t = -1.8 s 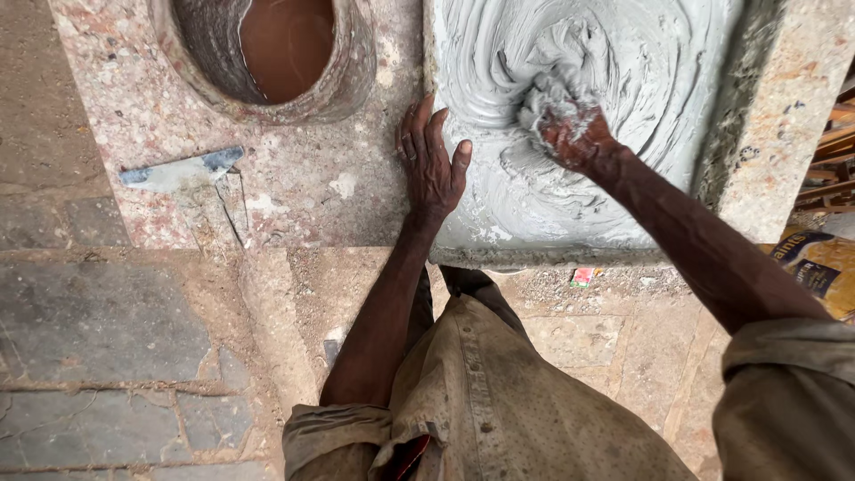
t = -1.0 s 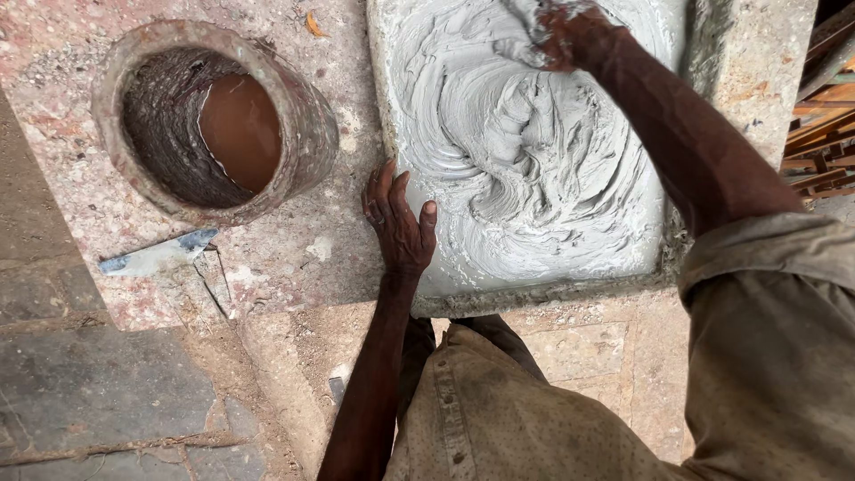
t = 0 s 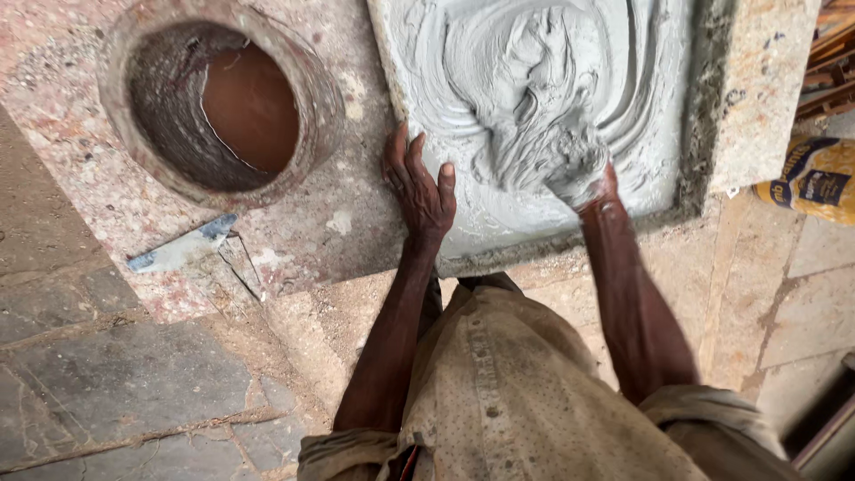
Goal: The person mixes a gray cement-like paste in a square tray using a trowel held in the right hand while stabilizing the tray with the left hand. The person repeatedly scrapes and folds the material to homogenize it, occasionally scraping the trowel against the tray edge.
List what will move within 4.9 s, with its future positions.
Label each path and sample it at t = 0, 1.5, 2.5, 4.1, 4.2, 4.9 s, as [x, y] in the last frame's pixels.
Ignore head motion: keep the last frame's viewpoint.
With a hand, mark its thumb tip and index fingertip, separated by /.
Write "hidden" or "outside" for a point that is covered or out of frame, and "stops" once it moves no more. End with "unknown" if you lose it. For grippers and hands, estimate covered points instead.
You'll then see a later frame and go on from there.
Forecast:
thick gray cement paste: [534, 100] [545, 84] hidden [524, 85] [522, 88] [519, 73]
left hand: [445, 164]/[419, 132] [438, 163]/[409, 131] [439, 161]/[406, 131] [430, 157]/[405, 131] stops
right hand: [541, 132]/[563, 113] [433, 78]/[435, 33] unknown

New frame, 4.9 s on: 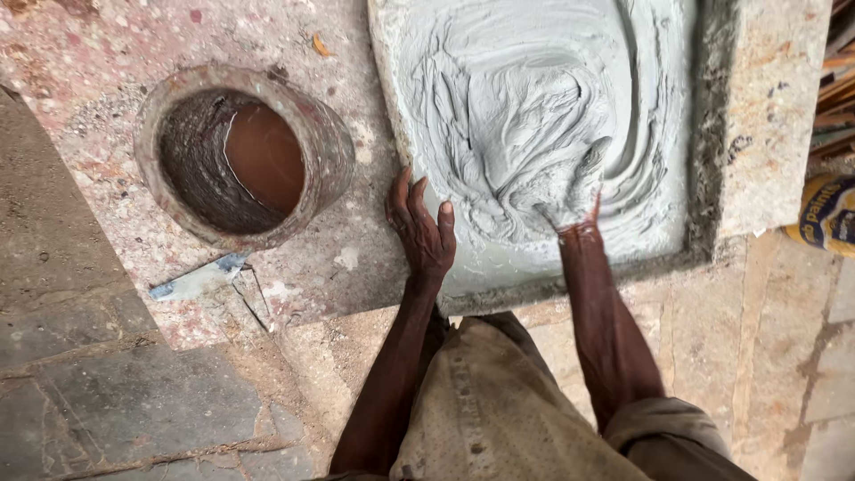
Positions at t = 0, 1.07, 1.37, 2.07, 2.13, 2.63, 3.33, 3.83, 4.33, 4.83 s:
thick gray cement paste: [534, 120] [538, 119] [554, 120] [555, 147] [555, 149] [542, 121] [554, 118] [544, 122] [539, 142] [532, 138]
right hand: [531, 153]/[559, 119] [564, 31]/outside [475, 147]/[477, 100] unknown

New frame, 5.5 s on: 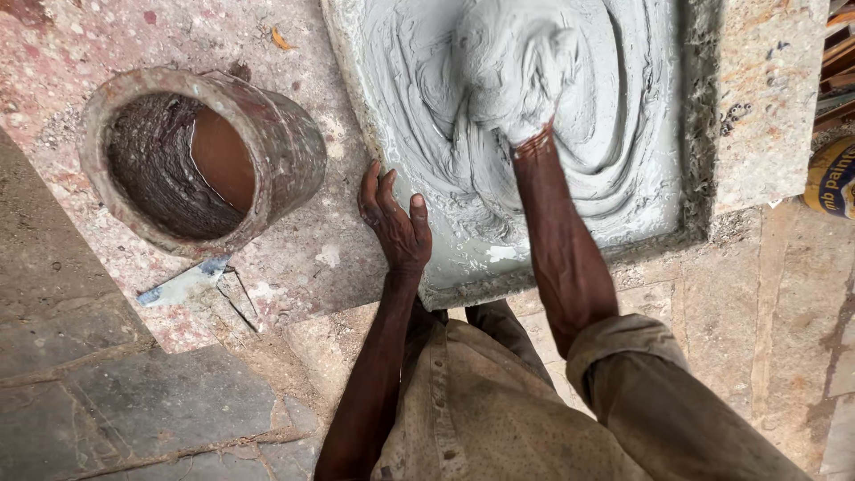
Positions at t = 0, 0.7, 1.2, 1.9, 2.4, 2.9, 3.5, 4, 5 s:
thick gray cement paste: [514, 100] [528, 93] [536, 102] [529, 101] [533, 102] [540, 111] [522, 99] [525, 121] [518, 98]
left hand: [415, 195]/[392, 172] [421, 183]/[396, 158] [420, 178]/[393, 152] [425, 187]/[398, 161] [427, 181]/[400, 154] [423, 184]/[397, 157] [422, 186]/[398, 162] [418, 191]/[395, 167] [418, 195]/[394, 170]
right hand: [474, 69]/[493, 32] [575, 117]/[575, 84] [471, 109]/[461, 89] [480, 28]/outside [530, 107]/[533, 66] [421, 138]/[420, 95] [417, 132]/[367, 68] [555, 75]/[559, 6] [470, 66]/[497, 19]

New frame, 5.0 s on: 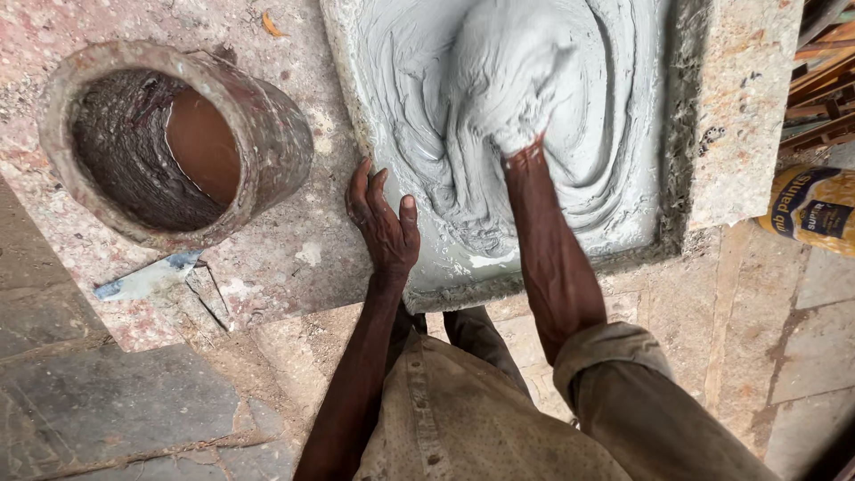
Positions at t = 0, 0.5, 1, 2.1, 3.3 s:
thick gray cement paste: [508, 107] [515, 118] [528, 161] [549, 174] [539, 138]
left hand: [406, 196]/[383, 170] [409, 188]/[383, 159] [410, 180]/[383, 152] [428, 171]/[381, 146] [421, 173]/[394, 144]
right hand: [463, 72]/[491, 28] [512, 91]/[522, 53] [629, 135]/[646, 110] [552, 197]/[556, 180] [563, 57]/[573, 42]

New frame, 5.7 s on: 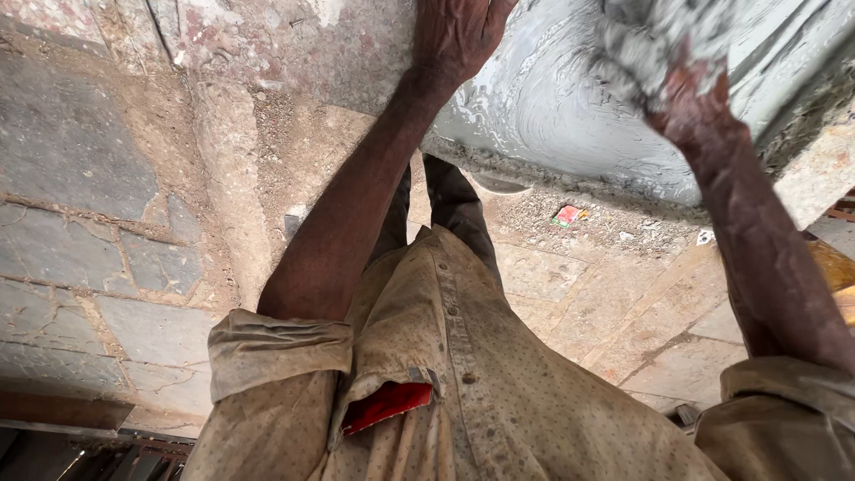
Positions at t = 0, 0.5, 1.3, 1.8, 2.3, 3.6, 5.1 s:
thick gray cement paste: [641, 67] [646, 61] [653, 45] outside outside outside outside
right hand: [697, 12]/[642, 5] [514, 71]/[478, 63] [686, 4]/[621, 1] outside outside outside outside

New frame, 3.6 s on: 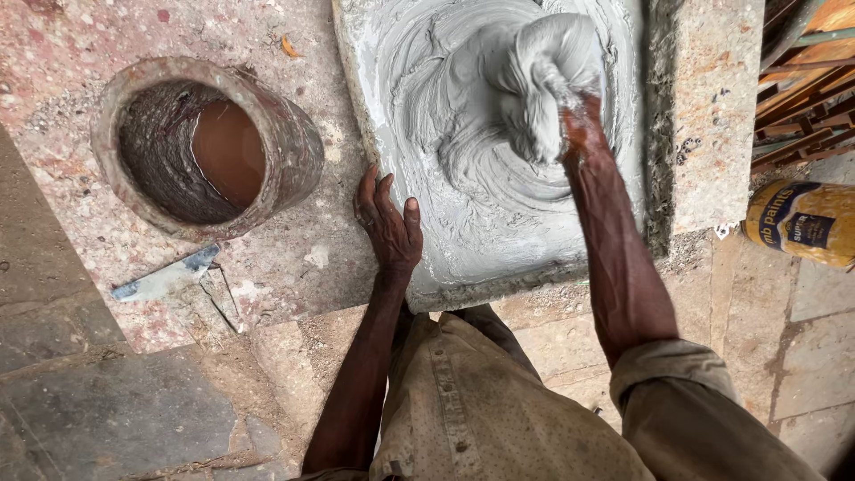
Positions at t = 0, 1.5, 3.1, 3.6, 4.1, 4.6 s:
thick gray cement paste: [514, 114] [519, 113] [526, 123] [522, 118] [509, 115] [498, 133]
left hand: [410, 199]/[389, 174] [418, 196]/[394, 171] [425, 192]/[396, 164] [423, 185]/[397, 161] [413, 198]/[390, 175] [410, 197]/[389, 175]
right hand: [528, 84]/[538, 57] [551, 92]/[562, 64] [405, 100]/[398, 59] [458, 135]/[440, 99] [429, 49]/[422, 4] [548, 76]/[559, 46]

